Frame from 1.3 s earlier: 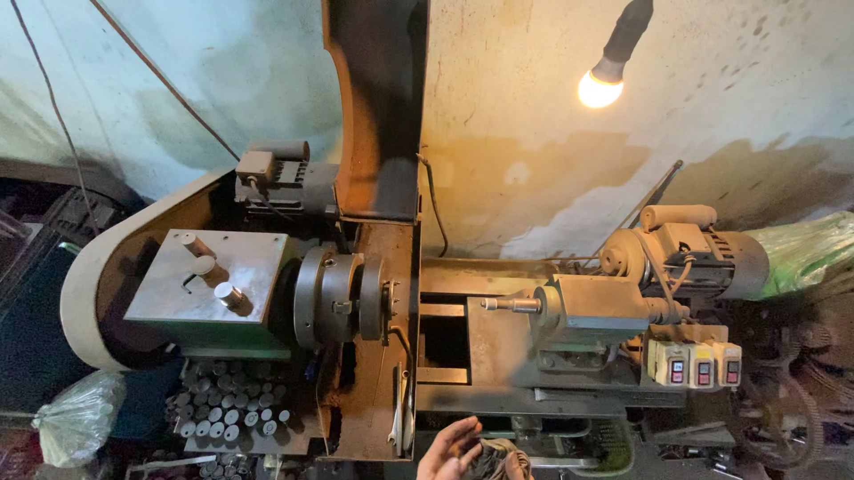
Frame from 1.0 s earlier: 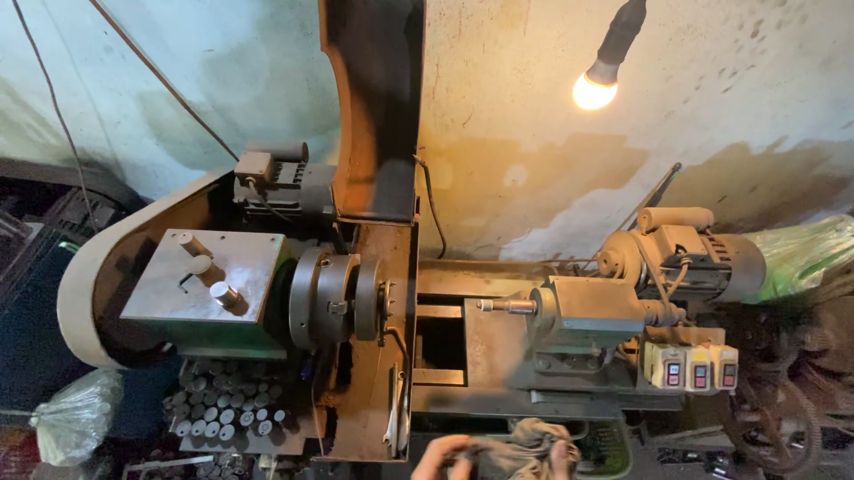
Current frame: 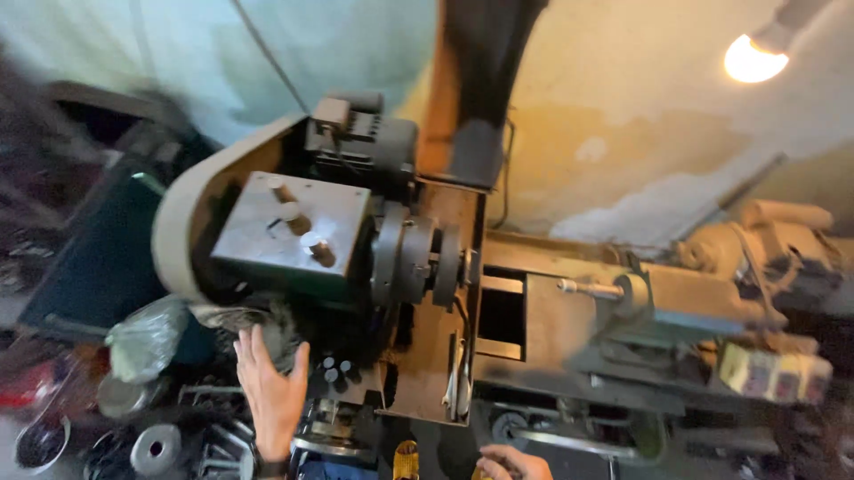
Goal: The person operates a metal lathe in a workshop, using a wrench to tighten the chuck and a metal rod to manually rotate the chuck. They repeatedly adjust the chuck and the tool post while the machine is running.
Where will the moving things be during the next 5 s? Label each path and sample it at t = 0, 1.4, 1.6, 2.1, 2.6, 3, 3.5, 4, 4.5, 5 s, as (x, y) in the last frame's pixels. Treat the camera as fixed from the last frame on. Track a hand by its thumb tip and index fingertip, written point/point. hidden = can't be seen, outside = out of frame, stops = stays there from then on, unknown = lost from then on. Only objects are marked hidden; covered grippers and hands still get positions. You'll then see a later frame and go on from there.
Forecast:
round steel lathe chuck: (416, 260) (416, 260) (416, 260) (357, 254) (341, 252) (350, 253) (388, 244) (408, 253) (353, 258) (355, 256)
straight metal rod: (446, 347) (446, 347) (446, 347) (446, 347) (446, 347) (447, 352) (449, 358) (451, 364) (510, 386) (515, 311)
large handwheel with crank handle: (574, 441) (548, 432) (577, 436) stops
left hand: (303, 347)/(254, 326) (492, 396)/(497, 394) (430, 233)/(433, 220) (383, 196)/(359, 204) (354, 325)/(338, 302) (375, 180)/(360, 175) (377, 235)/(360, 219) (393, 216)/(389, 198) (389, 205)/(360, 203) (354, 273)/(324, 262)
right hand: (490, 462)/(486, 454) (581, 470)/(572, 466) (558, 462)/(548, 458) (457, 365)/(455, 360) (437, 363)/(440, 359) (401, 352)/(408, 326) (413, 334)/(435, 311) (457, 403)/(457, 399) (510, 403)/(500, 399) (512, 306)/(508, 308)

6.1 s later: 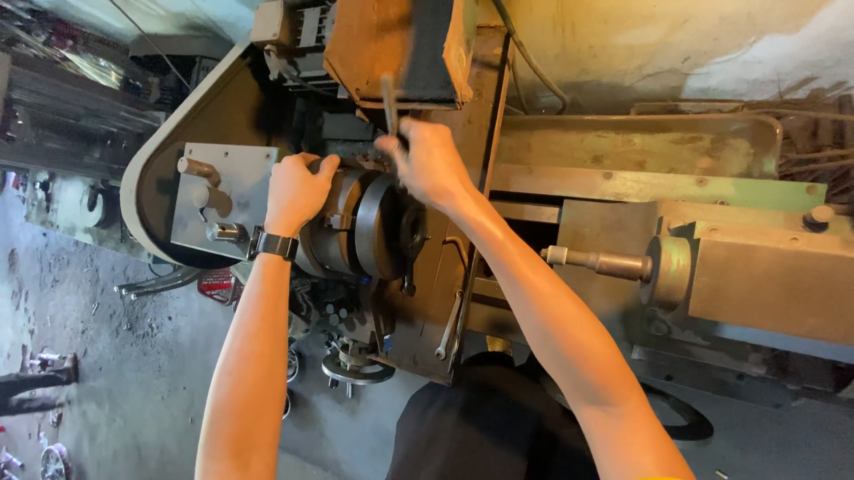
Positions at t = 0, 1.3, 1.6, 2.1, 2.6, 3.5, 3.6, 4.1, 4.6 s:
straight metal rod: (391, 117) (477, 131) (413, 121) (395, 118) (466, 122) (493, 301) (488, 300) (477, 299) (485, 263)
left hand: (336, 156)/(320, 160) (300, 188)/(292, 172) (334, 156)/(325, 160) (334, 155)/(315, 161) (320, 272)/(296, 265) (337, 161)/(322, 163) (319, 180)/(306, 173) (318, 295)/(293, 284) (331, 160)/(322, 162)
right hand: (378, 147)/(392, 152) (463, 124)/(465, 140) (402, 122)/(411, 133) (382, 143)/(392, 147) (451, 109)/(458, 135) (485, 298)/(482, 300) (482, 295)/(476, 298) (470, 296)/(467, 298) (483, 259)/(473, 266)

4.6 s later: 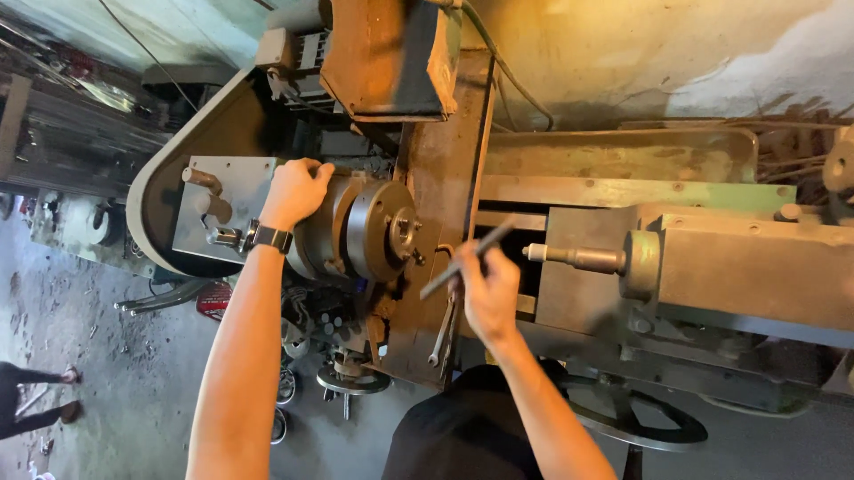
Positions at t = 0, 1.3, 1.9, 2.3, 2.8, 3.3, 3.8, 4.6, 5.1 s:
round steel lathe chuck: (352, 228) (350, 216) (370, 210) (393, 207) (371, 212) (356, 226) (375, 221) (405, 217) (405, 215)
straight metal rod: (467, 257) (445, 117) (489, 195) (429, 312) (446, 336) (453, 336) (486, 335) (444, 146) (484, 114)
left hand: (328, 164)/(320, 166) (339, 292)/(328, 280) (332, 156)/(322, 144) (351, 150)/(336, 161) (330, 221)/(310, 203) (318, 266)/(287, 252) (351, 272)/(319, 254) (366, 157)/(355, 169) (364, 157)/(353, 168)
right hand: (464, 252)/(456, 260) (434, 107)/(438, 130) (485, 186)/(476, 190) (439, 334)/(419, 322) (448, 330)/(442, 324) (444, 338)/(445, 329) (481, 333)/(478, 329) (435, 115)/(450, 133) (479, 106)/(480, 121)

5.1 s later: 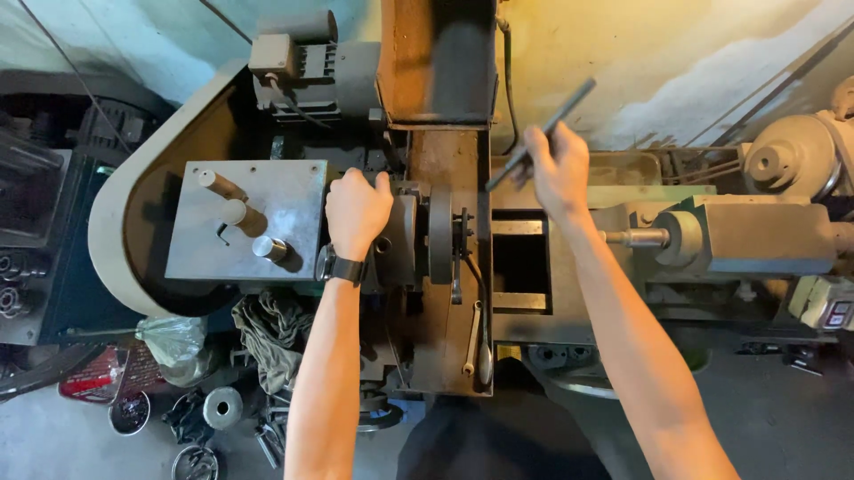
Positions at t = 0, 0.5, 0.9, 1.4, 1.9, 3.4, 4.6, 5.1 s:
round steel lathe chuck: (404, 237) (396, 231) (396, 235) (359, 237) (360, 244) (410, 229) (413, 234) (405, 234)
straight metal rod: (540, 135) (524, 308) (504, 332) (496, 326) (494, 329) (452, 345) stops
small open-end wrench: (472, 339) (472, 339) (472, 339) (472, 339) hidden (465, 338) (474, 248) (488, 252)
left hand: (384, 174)/(362, 187) (384, 325)/(364, 304) (367, 192)/(352, 171) (353, 171)/(328, 182) (364, 327)/(339, 309) (380, 189)/(356, 185) (383, 188)/(358, 178) (375, 214)/(351, 197)
right hand: (533, 129)/(528, 142) (520, 305)/(513, 309) (496, 332)/(491, 333) (491, 330)/(486, 330) (493, 331)/(487, 332) (461, 344)/(468, 337) (478, 258)/(475, 251) (495, 261)/(490, 253)

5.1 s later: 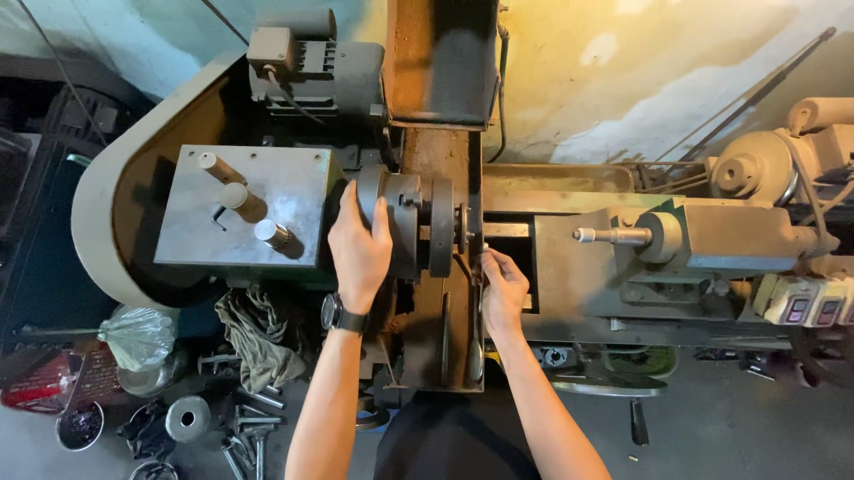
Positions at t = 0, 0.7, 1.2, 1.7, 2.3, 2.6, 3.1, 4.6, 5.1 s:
round steel lathe chuck: (407, 224) (409, 221) (409, 221) (408, 221) (409, 220) (406, 220) (428, 211) stops
small open-end wrench: (483, 247) (468, 238) (468, 245) (475, 254) (467, 239) (464, 321) (475, 322) stops
large handwheel with crank handle: (600, 383) (600, 383) (600, 383) (600, 383) (600, 383) (600, 383) (581, 385) (597, 387) (613, 391)
sliding spindle carriage with motor: (739, 236) (739, 236) (739, 236) (739, 236) (739, 236) (739, 236) (739, 236) (610, 240) (569, 249)
left hand: (382, 201)/(357, 183) (385, 194)/(360, 176) (384, 218)/(355, 196) (385, 251)/(344, 227) (385, 199)/(358, 181) (381, 199)/(357, 181) (575, 383)/(572, 358) (565, 401)/(547, 383) (573, 409)/(561, 392)
right hand: (489, 256)/(484, 249) (469, 257)/(465, 253) (469, 258)/(465, 255) (479, 254)/(475, 244) (470, 252)/(468, 245) (465, 294)/(471, 280) (631, 421)/(619, 428) unknown

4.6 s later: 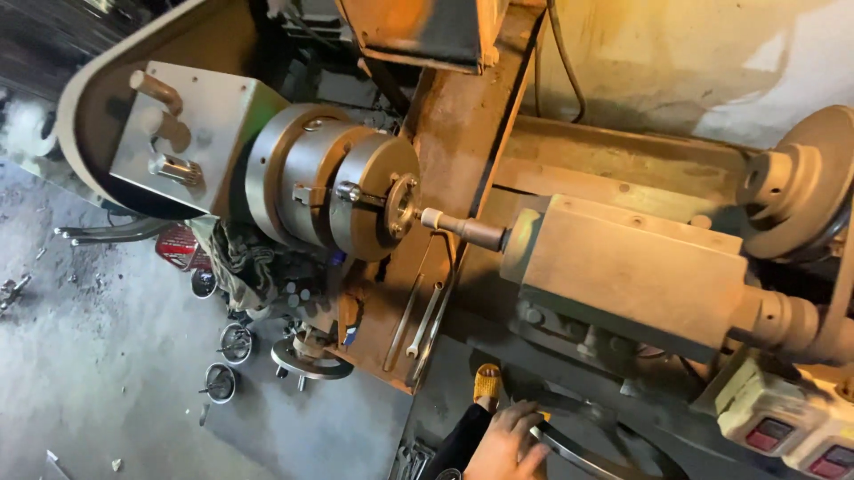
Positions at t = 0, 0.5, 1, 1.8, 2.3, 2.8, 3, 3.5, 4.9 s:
large handwheel with crank handle: (607, 453) (611, 473) (565, 449) (565, 449) (565, 449) (565, 449) (565, 449) (565, 449) (618, 428)
sliding spindle carriage with motor: (634, 273) (566, 270) (628, 261) (628, 261) (628, 261) (628, 261) (628, 261) (628, 261) (536, 216)
small steel handwheel: (311, 359) (311, 359) (311, 359) (369, 360) (354, 356) (351, 355) (329, 359) (314, 361) (323, 361)
left hand: (545, 450)/(538, 418) (547, 464)/(549, 437) (346, 410)/(342, 391) (386, 372)/(390, 365) (384, 391)/(391, 392) (390, 385)/(392, 379) (349, 388)/(353, 393) (333, 384)/(334, 365) (567, 453)/(578, 419)

